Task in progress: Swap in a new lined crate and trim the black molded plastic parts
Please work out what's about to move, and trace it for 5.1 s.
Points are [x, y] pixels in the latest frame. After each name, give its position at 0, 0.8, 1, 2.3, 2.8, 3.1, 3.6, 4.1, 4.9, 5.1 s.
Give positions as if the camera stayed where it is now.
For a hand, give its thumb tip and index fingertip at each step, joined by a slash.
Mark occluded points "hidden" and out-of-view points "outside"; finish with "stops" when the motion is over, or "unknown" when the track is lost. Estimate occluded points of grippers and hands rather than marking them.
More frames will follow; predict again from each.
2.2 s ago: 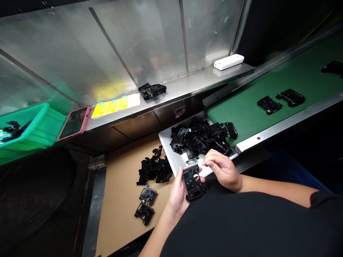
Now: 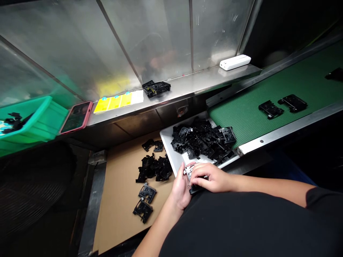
small trimming blade: [200, 177] [201, 177] [198, 171] [203, 158] [197, 163] [198, 164] [201, 176] [199, 176] [201, 174] [198, 169]
black molded plastic part: hidden hidden hidden [186, 162] [190, 168] [192, 170] [193, 175] stops
left hand: [187, 162]/[196, 161] [187, 162]/[195, 163] [184, 162]/[193, 162] [181, 162]/[184, 161] [180, 164]/[185, 153] [184, 161]/[189, 155] [183, 160]/[192, 156] stops
right hand: [192, 183]/[192, 189] [193, 181]/[193, 188] [200, 168]/[197, 174] [205, 154]/[202, 159] [198, 160]/[196, 166] [199, 164]/[195, 168] [195, 179]/[194, 185] [191, 179]/[189, 185] [196, 176]/[192, 183] [200, 167]/[196, 173]

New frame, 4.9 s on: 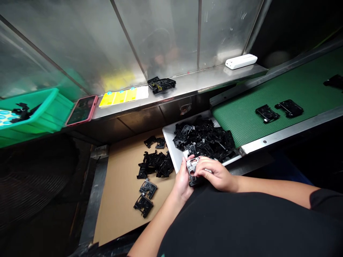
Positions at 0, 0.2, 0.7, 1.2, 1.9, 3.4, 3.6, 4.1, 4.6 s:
small trimming blade: [204, 171] [201, 166] [211, 158] [210, 161] [208, 152] [203, 162] [206, 160] stops
black molded plastic part: [195, 171] [194, 172] [160, 157] hidden hidden hidden hidden hidden hidden
black molded plastic part: hidden hidden [202, 159] [198, 158] [196, 167] [156, 155] [150, 155] [147, 161] [147, 161]
left hand: [185, 157]/[194, 156] [185, 156]/[195, 155] [168, 154]/[162, 145] [204, 166]/[204, 157] [194, 163]/[185, 153] [163, 151]/[158, 146] [157, 150]/[145, 144] [193, 159]/[192, 152] [193, 161]/[194, 154]
right hand: [199, 173]/[195, 179] [203, 163]/[199, 169] [215, 154]/[210, 159] [215, 157]/[210, 161] [211, 155]/[207, 160] [204, 160]/[200, 164] [208, 157]/[203, 161] [208, 156]/[204, 161] [210, 155]/[206, 159]

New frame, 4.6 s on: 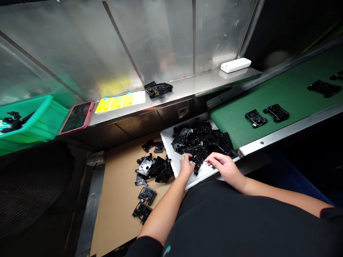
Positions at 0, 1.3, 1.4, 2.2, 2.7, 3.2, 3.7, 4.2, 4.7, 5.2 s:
small trimming blade: [206, 162] [206, 159] [206, 159] [201, 162] [200, 162] [201, 162] [203, 167] [221, 165] [225, 165] [226, 163]
black molded plastic part: [196, 163] [199, 167] [199, 167] [200, 175] [200, 174] [200, 174] [203, 172] [172, 144] hidden hidden
black molded plastic part: hidden hidden hidden hidden hidden hidden hidden hidden [207, 142] [193, 172]
left hand: [193, 164]/[193, 157] [199, 163]/[200, 160] [196, 162]/[198, 159] [184, 162]/[197, 160] [186, 163]/[197, 160] [186, 162]/[200, 165] [188, 163]/[192, 160] [175, 146]/[169, 138] [208, 149]/[215, 138] [191, 164]/[188, 154]
right hand: [209, 159]/[206, 163] [207, 156]/[204, 160] [207, 156]/[204, 160] [204, 160]/[201, 165] [202, 161]/[199, 167] [203, 161]/[199, 167] [204, 166]/[200, 171] [215, 166]/[210, 168] [222, 166]/[217, 167] [221, 164]/[216, 166]

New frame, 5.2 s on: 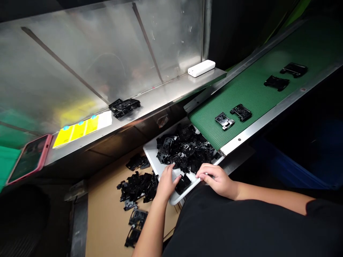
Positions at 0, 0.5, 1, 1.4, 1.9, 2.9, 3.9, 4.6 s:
small trimming blade: [205, 174] [210, 170] [210, 164] [208, 165] [216, 166] [181, 187] [173, 186] [181, 183]
black molded plastic part: [182, 183] [185, 181] [182, 176] [183, 178] [204, 179] [181, 204] [144, 188] hidden
left hand: [179, 175]/[175, 165] [183, 181]/[180, 169] [179, 175]/[178, 176] [186, 175]/[182, 170] [208, 188]/[202, 167] [164, 189]/[184, 182] [143, 185]/[140, 180] unknown
right hand: [201, 176]/[196, 179] [205, 172]/[201, 176] [205, 165]/[203, 171] [208, 162]/[206, 169] [217, 159]/[214, 166] [182, 185]/[180, 192] [175, 184]/[171, 189] [183, 177]/[180, 182]

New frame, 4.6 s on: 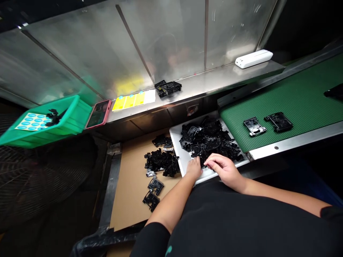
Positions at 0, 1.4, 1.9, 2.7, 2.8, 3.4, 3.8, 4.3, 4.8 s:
small trimming blade: [206, 166] [197, 182] [205, 171] [222, 165] [222, 163] [212, 166] [217, 163] [233, 158] [238, 158]
black molded plastic part: hidden [190, 181] [160, 156] hidden hidden hidden hidden hidden hidden
black molded plastic part: hidden hidden hidden [204, 157] [202, 161] [204, 177] [178, 159] hidden hidden
right hand: [209, 162]/[205, 165] [192, 184]/[188, 190] [206, 169]/[202, 174] [225, 163]/[219, 166] [226, 161]/[220, 164] [216, 165]/[212, 170] [221, 160]/[216, 164] [237, 155]/[230, 158] [242, 157]/[235, 159]

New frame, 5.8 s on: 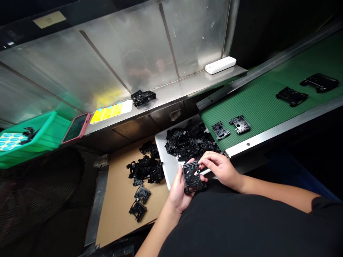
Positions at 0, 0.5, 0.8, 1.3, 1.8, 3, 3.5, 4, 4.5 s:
small trimming blade: [200, 163] [199, 165] [199, 165] [200, 174] [209, 161] [204, 162] [203, 162] [207, 160] [209, 162]
black molded plastic part: [193, 177] [194, 178] [194, 179] [193, 179] [146, 162] hidden hidden hidden hidden
black molded plastic part: hidden hidden hidden hidden hidden [204, 171] [181, 174] [144, 184] [143, 191]
left hand: [182, 164]/[194, 160] [184, 164]/[198, 164] [184, 165]/[200, 168] [182, 165]/[192, 165] [155, 158]/[148, 152] [185, 160]/[201, 163] [166, 169]/[173, 166] [148, 180]/[141, 177] [196, 154]/[196, 144]
right hand: [204, 161]/[199, 165] [200, 164]/[197, 169] [199, 164]/[197, 170] [202, 171]/[199, 176] [212, 159]/[207, 162] [206, 158]/[203, 164] [205, 160]/[202, 165] [209, 157]/[206, 162] [211, 158]/[207, 163]

